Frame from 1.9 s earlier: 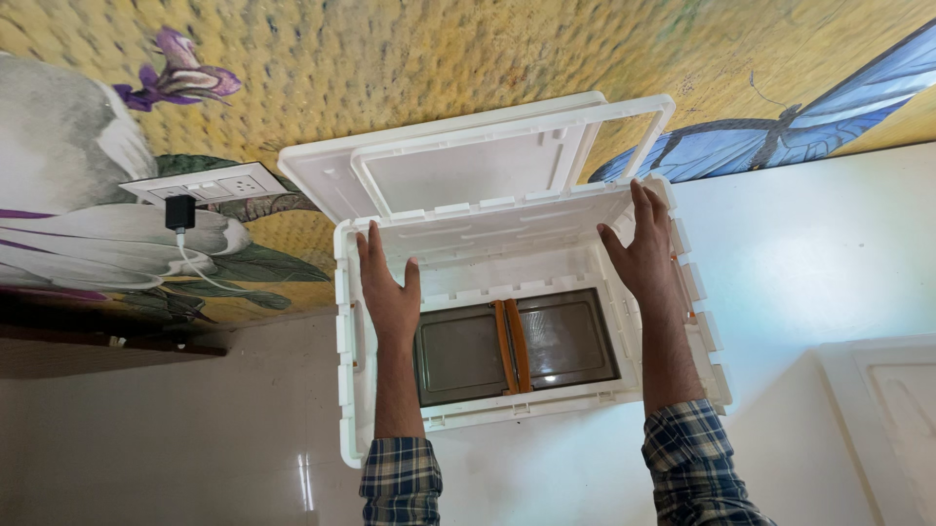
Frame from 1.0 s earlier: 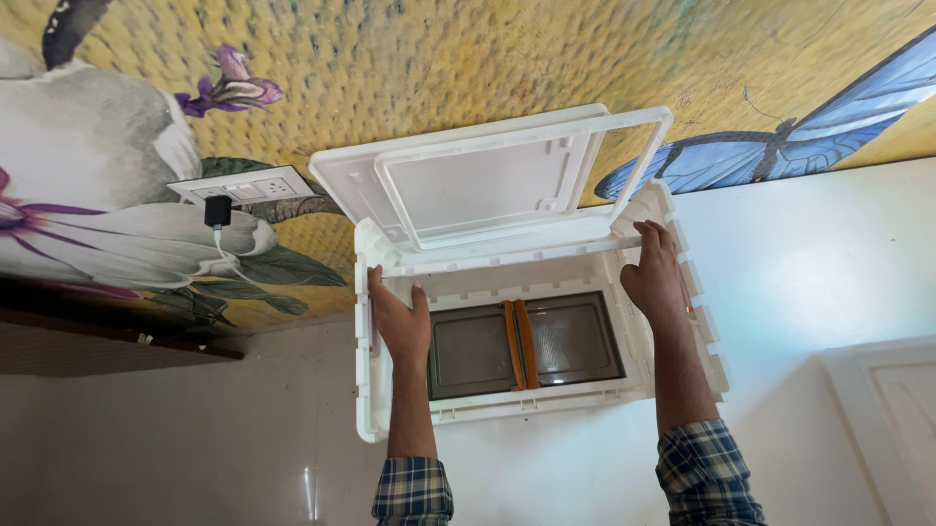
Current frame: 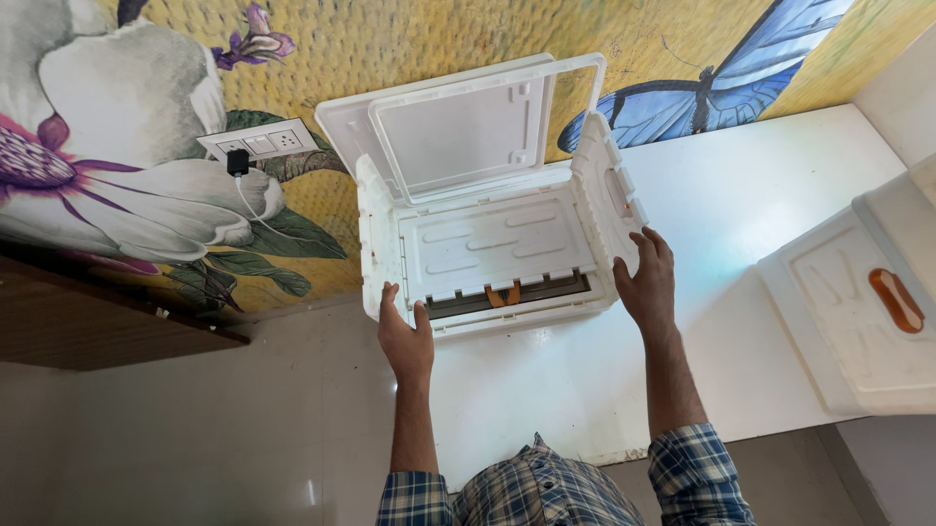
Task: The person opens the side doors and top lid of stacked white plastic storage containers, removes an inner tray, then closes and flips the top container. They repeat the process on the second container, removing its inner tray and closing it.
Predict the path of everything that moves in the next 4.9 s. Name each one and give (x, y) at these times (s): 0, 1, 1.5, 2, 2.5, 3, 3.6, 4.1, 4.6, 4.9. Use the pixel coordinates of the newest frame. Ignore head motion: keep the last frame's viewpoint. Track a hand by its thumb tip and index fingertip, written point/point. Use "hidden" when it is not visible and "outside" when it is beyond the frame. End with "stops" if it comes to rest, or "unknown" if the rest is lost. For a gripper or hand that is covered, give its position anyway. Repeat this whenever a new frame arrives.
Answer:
white collapsible crate without lid: (494, 245) (493, 282) (486, 300) (504, 297) (507, 289) (505, 291) (512, 285) (519, 268) (511, 252) (509, 221)
left hand: (418, 304)/(394, 285) (394, 367)/(381, 350) (404, 384)/(375, 359) (456, 377)/(437, 353) (485, 386)/(473, 369) (479, 380)/(475, 373) (475, 372)/(477, 363) (470, 348)/(475, 339) (444, 317)/(453, 298) (435, 265)/(442, 239)
right hand: (619, 262)/(634, 234) (543, 317)/(553, 288) (552, 339)/(561, 309) (587, 349)/(598, 322) (568, 361)/(575, 341) (567, 356)/(561, 350) (586, 344)/(573, 340) (608, 315)/(590, 307) (610, 285)/(588, 270) (609, 227)/(587, 206)

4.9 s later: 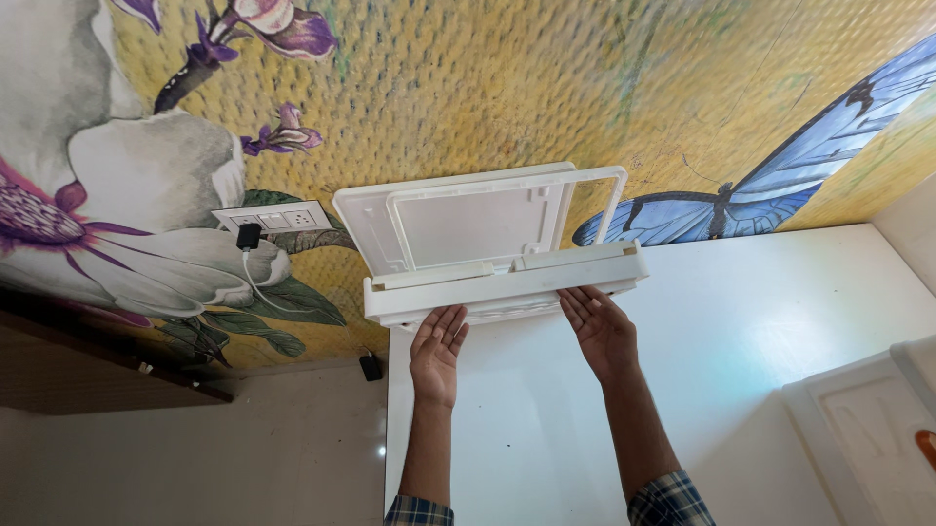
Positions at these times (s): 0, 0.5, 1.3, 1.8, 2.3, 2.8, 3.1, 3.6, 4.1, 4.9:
white collapsible crate without lid: (505, 288) (494, 264) (505, 267) stops
left hand: (437, 328)/(444, 303) (445, 276)/(433, 249) (466, 347)/(455, 319) (473, 427)/(455, 390) (459, 508)/(445, 464) outside/(469, 514) outside outside outside outside
right hand: (599, 301)/(578, 280) (578, 256)/(566, 233) (591, 320)/(583, 301) (601, 396)/(598, 370) (583, 498)/(587, 460) outside outside outside outside outside

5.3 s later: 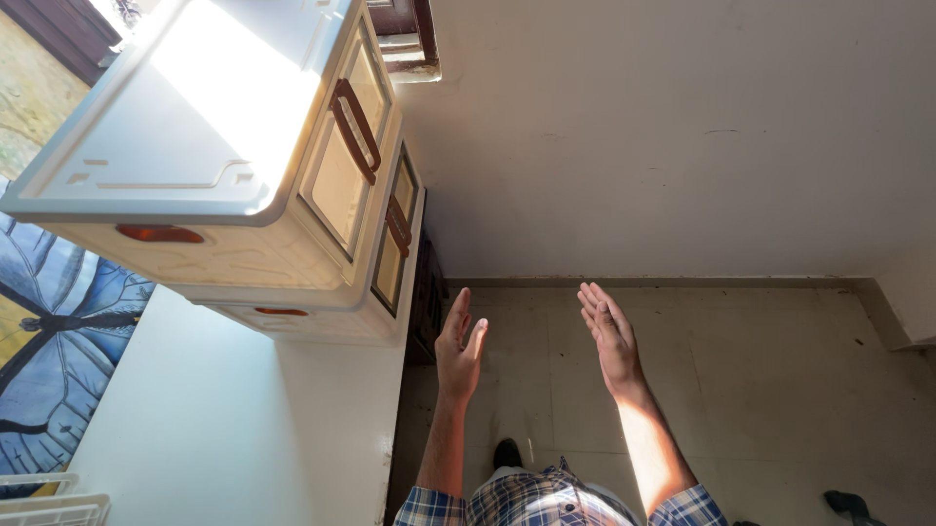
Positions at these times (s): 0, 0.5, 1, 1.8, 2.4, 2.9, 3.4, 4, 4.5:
left hand: (483, 320)/(463, 290) (484, 265)/(472, 244) (515, 204)/(498, 190) (469, 176)/(445, 166) (396, 183)/(369, 174) (384, 187)/(353, 184) (399, 186)/(370, 189) (404, 200)/(375, 209) (406, 205)/(376, 210)
right hand: (606, 304)/(592, 285) (600, 237)/(588, 232) (628, 164)/(607, 170) (569, 124)/(553, 129) (457, 118)/(442, 125) (406, 105)/(388, 119) (393, 97)/(371, 117) (400, 105)/(375, 127) (408, 110)/(383, 130)

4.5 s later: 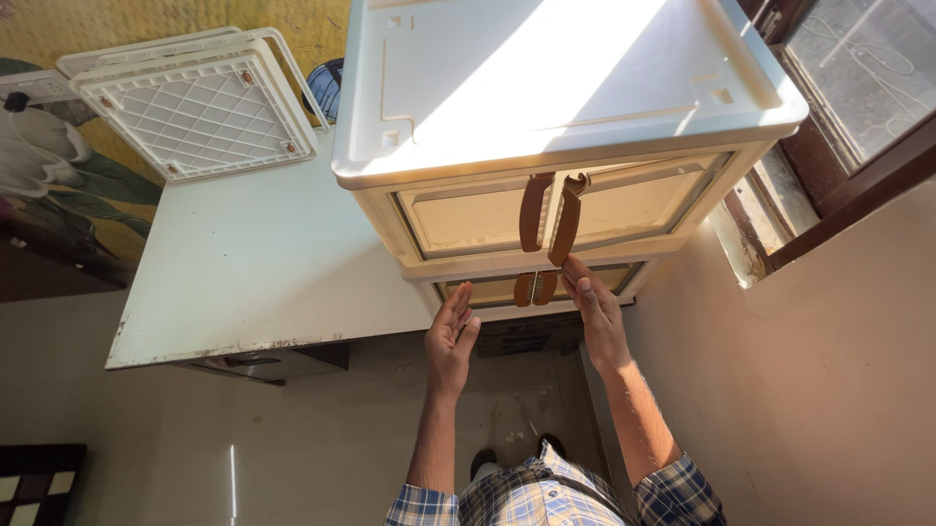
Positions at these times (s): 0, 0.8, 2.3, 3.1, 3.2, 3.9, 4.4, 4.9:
left hand: (475, 318)/(462, 285) (571, 324)/(561, 283) (761, 370)/(773, 322) (580, 336)/(568, 290) (558, 333)/(545, 287) (545, 296)/(535, 255) (556, 311)/(552, 271) (522, 331)/(527, 297)
right hand: (587, 279)/(567, 253) (676, 348)/(641, 317) (923, 445)/(856, 396) (712, 359)/(682, 317) (689, 348)/(661, 306) (712, 351)/(685, 309) (717, 376)/(689, 333) (631, 339)/(605, 304)

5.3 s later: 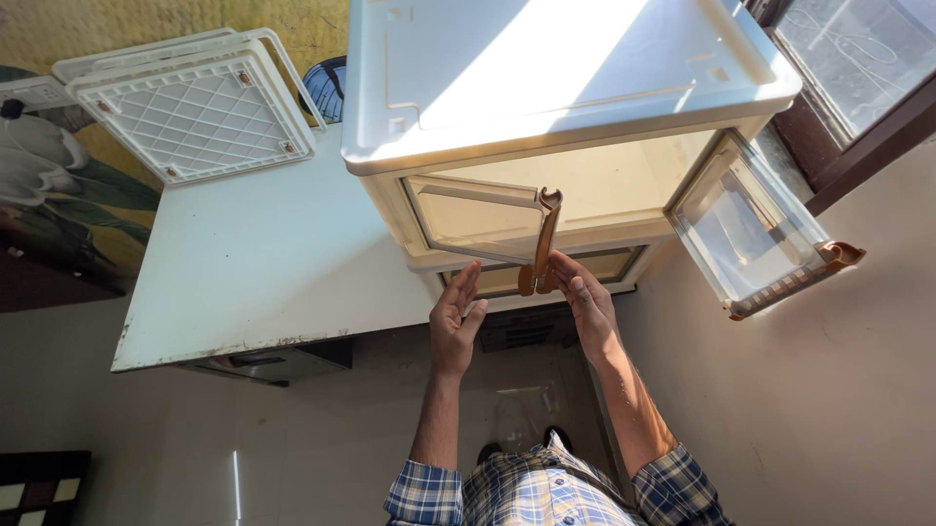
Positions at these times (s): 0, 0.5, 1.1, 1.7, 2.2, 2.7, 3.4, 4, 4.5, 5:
white lidded storage box with clear doors: (563, 105) (563, 105) (563, 105) (563, 105) (563, 105) (563, 105) (563, 105) (563, 105) (563, 105) (584, 120)
left hand: (482, 301)/(472, 263) (412, 321)/(395, 284) (295, 387)/(299, 339) (301, 405)/(301, 361) (347, 401)/(338, 358) (414, 387)/(402, 352) (521, 340)/(506, 303) (562, 241)/(541, 202) (565, 229)/(553, 184) (559, 221)/(555, 205)
right hand: (578, 278)/(555, 252) (525, 295)/(492, 285) (412, 324)/(385, 313) (418, 330)/(394, 317) (468, 343)/(442, 325) (520, 342)/(491, 322) (642, 323)/(606, 299) (622, 233)/(631, 202) (593, 217)/(602, 185) (591, 216)/(597, 196)

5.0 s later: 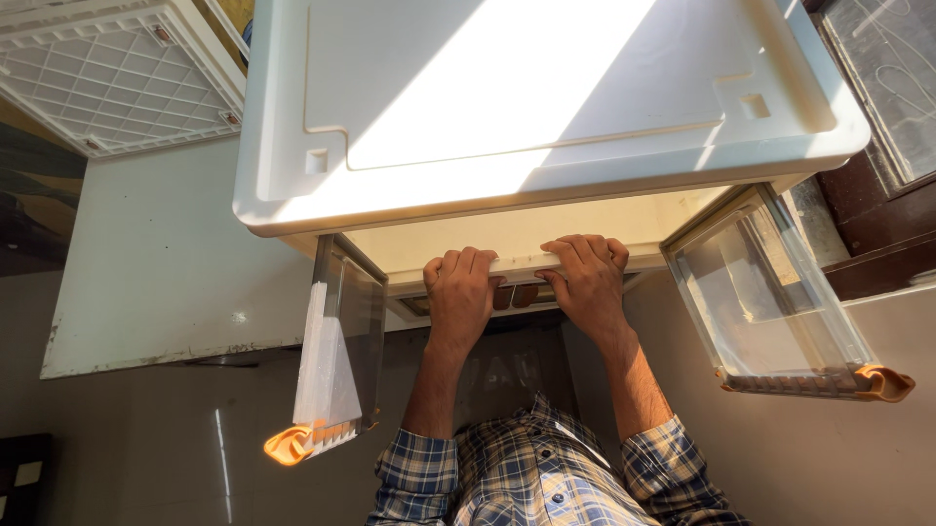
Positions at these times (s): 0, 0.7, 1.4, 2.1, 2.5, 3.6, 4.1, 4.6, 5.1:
white lidded storage box with clear doors: (541, 139) (534, 106) (533, 84) (504, 106) (441, 119) (178, 199) (16, 273) outside outside
left hand: (499, 277)/(494, 258) (499, 274)/(494, 258) (481, 272)/(492, 258) (473, 286)/(475, 277) (444, 313)/(443, 299) (179, 395)/(165, 382) (78, 437)/(54, 428) (25, 440)/outside outside
right hand: (539, 273)/(547, 250) (542, 265)/(548, 254) (552, 263)/(552, 253) (543, 264)/(535, 260) (501, 281)/(498, 276) (239, 354)/(216, 343) (113, 383)/(85, 376) (47, 369)/(10, 371) (9, 365)/outside

